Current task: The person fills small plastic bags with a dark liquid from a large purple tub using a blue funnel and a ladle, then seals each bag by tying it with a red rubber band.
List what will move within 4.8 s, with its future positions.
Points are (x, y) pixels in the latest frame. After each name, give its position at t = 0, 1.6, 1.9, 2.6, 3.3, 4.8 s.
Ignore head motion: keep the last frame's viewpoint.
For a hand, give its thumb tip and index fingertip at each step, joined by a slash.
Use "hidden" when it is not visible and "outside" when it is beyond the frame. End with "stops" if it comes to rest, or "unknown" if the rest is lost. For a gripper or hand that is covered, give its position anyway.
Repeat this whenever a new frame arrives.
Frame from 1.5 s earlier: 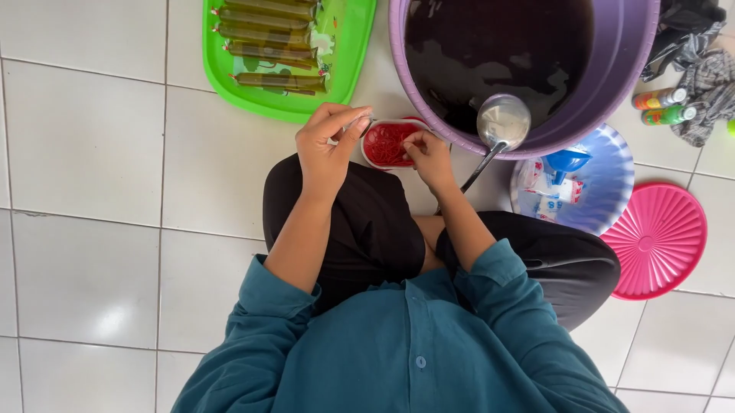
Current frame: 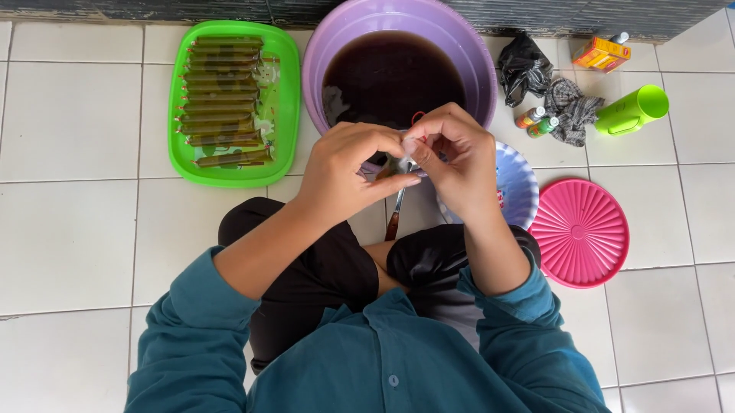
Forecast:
filled plastic tube bag: (373, 168) (388, 120) (517, 215) (500, 75) (410, 95) (374, 196)
red rubber band: (418, 118) (460, 96) (449, 102) (425, 113) (433, 96) hidden
left hand: (421, 174)/(404, 157) (443, 88)/(432, 80) (476, 132)/(475, 125) (454, 83)/(445, 81) (419, 113)/(412, 116) (387, 131)/(379, 150)
right hand: (404, 138)/(405, 140) (512, 105)/(510, 131) (383, 175)/(376, 172) (426, 150)/(431, 156) (473, 104)/(481, 95) (384, 159)/(403, 120)

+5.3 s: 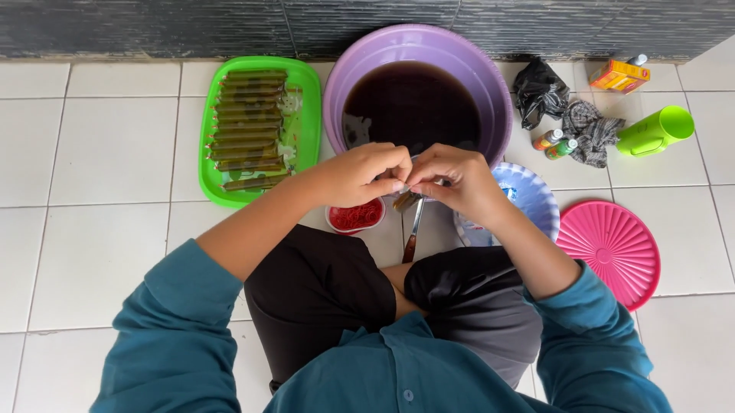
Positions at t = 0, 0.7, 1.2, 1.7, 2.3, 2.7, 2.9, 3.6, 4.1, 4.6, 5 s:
filled plastic tube bag: (405, 198) (384, 197) (386, 196) (383, 218) (381, 192) (387, 192) (393, 161) (401, 193) (383, 202) (394, 195) (395, 197)
red rubber band: hidden (378, 160) hidden hidden hidden (407, 157) (426, 137) (428, 150) (418, 157) (408, 165) (413, 172)
left hand: (399, 183)/(392, 185) (351, 156)/(369, 135) (409, 165)/(409, 150) (407, 202)/(397, 203) (403, 159)/(400, 166) (395, 142)/(395, 154) (418, 153)/(413, 154) (405, 156)/(421, 157) (379, 181)/(380, 185) (406, 168)/(422, 161) (416, 171)/(422, 164)
right hand: (406, 189)/(405, 184) (391, 171)/(390, 178) (404, 176)/(396, 176) (402, 197)/(407, 181) (417, 158)/(417, 156) (440, 147)/(437, 130) (416, 136)/(428, 107) (410, 175)/(431, 135) (403, 182)/(422, 170) (411, 181)/(431, 185) (409, 185)/(428, 192)

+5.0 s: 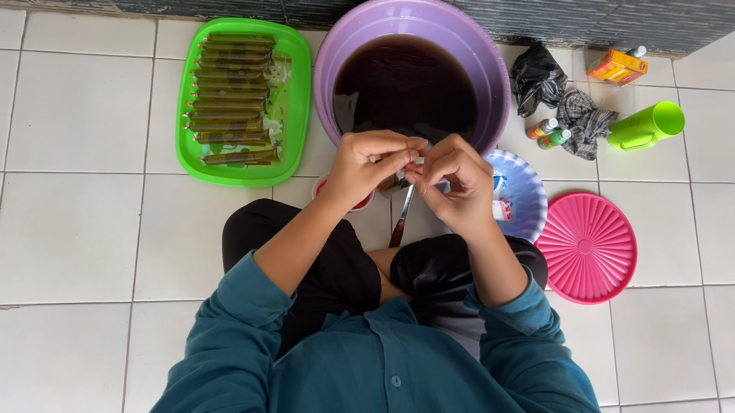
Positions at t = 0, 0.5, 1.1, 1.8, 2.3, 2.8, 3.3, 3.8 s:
filled plastic tube bag: (390, 184) (394, 214) (395, 182) (392, 173) (384, 161) (387, 169) (395, 176) (418, 209)
red rubber band: (411, 157) (416, 154) (422, 150) (435, 126) (405, 150) (423, 141) (429, 151) (433, 164)
left hand: (414, 156)/(421, 149) (426, 184)/(407, 190) (420, 132)/(418, 145) (427, 171)/(413, 136) (413, 162)/(391, 146) (417, 153)/(396, 157) (423, 174)/(426, 163) (414, 182)/(418, 177)
right hand: (406, 171)/(427, 179) (409, 178)/(408, 162) (440, 152)/(447, 157) (427, 132)/(466, 83) (396, 148)/(442, 84) (432, 152)/(479, 106) (431, 166)/(490, 110) (434, 174)/(499, 118)

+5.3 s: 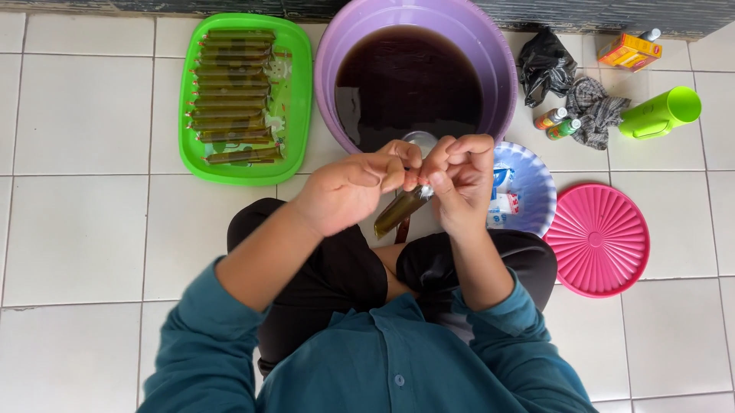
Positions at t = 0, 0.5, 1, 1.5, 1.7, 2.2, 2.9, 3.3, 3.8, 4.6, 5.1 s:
filled plastic tube bag: (401, 210) (406, 208) (403, 212) (324, 193) (281, 184) (257, 166) (269, 177) (248, 171) (265, 172) (219, 155) (215, 161)
filled plastic tube bag: (243, 156) (243, 156) (243, 156) (243, 156) (243, 156) (243, 156) (243, 156) (243, 156) (234, 160) (219, 148) (214, 152)
red rubber band: (416, 178) (392, 159) (397, 170) hidden hidden hidden hidden hidden hidden hidden hidden
left hand: (377, 184)/(376, 193) (388, 157)/(398, 136) (398, 156)/(400, 141) (316, 183)/(311, 182) (276, 176)/(270, 174) (238, 152)/(243, 149) (246, 154)/(249, 161) (220, 159)/(218, 159) (270, 179)/(263, 174) (265, 167)/(235, 138) (268, 155)/(243, 125)
right hand: (429, 172)/(450, 143) (387, 178)/(409, 166) (380, 192)/(407, 179) (308, 185)/(312, 180) (273, 181)/(275, 175) (244, 159)/(259, 156) (261, 187)/(276, 162) (267, 188)/(264, 171) (270, 167)/(263, 156) (270, 147)/(273, 133) (312, 177)/(305, 161)

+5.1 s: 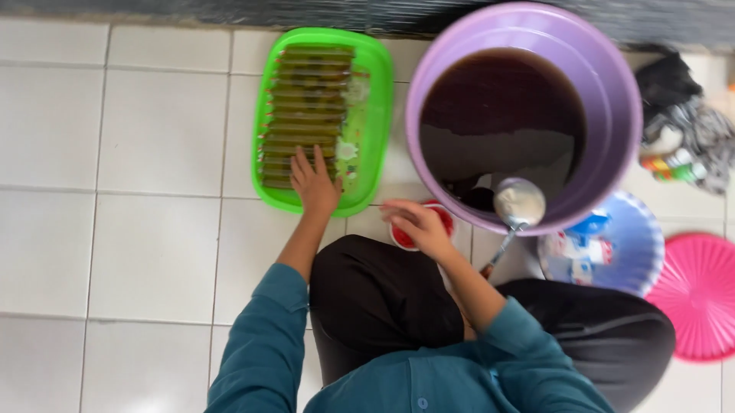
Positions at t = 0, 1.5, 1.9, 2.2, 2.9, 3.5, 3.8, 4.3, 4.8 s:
empty clear plastic bag: hidden (550, 244) (562, 248) (579, 251) (600, 290) (527, 212) (461, 232) (447, 257) (436, 249)
blue funnel: (588, 225) (588, 225) (588, 225) (588, 225) (588, 225) (573, 222) (589, 220) (524, 195) (521, 190)
left hand: (339, 177)/(317, 146) (553, 247)/(554, 244) (581, 243)/(582, 241) (578, 264)/(576, 235) (592, 238)/(615, 267) (537, 215)/(536, 215) (481, 207)/(475, 215) (466, 218)/(468, 247) (458, 216)/(466, 235)
right hand: (393, 216)/(387, 198) (556, 242)/(551, 239) (558, 248)/(555, 242) (584, 244)/(590, 240) (607, 308)/(612, 314) (573, 234)/(582, 212) (593, 224)/(600, 223) (554, 220)/(545, 216) (548, 209)/(537, 211)

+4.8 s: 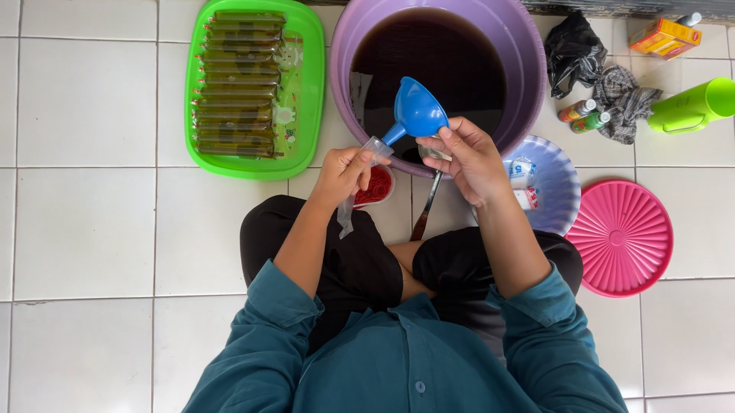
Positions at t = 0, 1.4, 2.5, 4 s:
empty clear plastic bag: (354, 184) (380, 206) (397, 202) (401, 188)
blue funnel: (417, 111) (389, 158) (408, 170) (404, 133)
metal ladle: (434, 184) (434, 184) (474, 148) (462, 79)
left hand: (370, 148)/(381, 169) (391, 168)/(385, 165) (404, 175)/(400, 166) (404, 147)/(394, 137)
right hand: (441, 127)/(435, 132) (414, 190)/(418, 170) (486, 170)/(476, 136) (471, 106)/(473, 101)

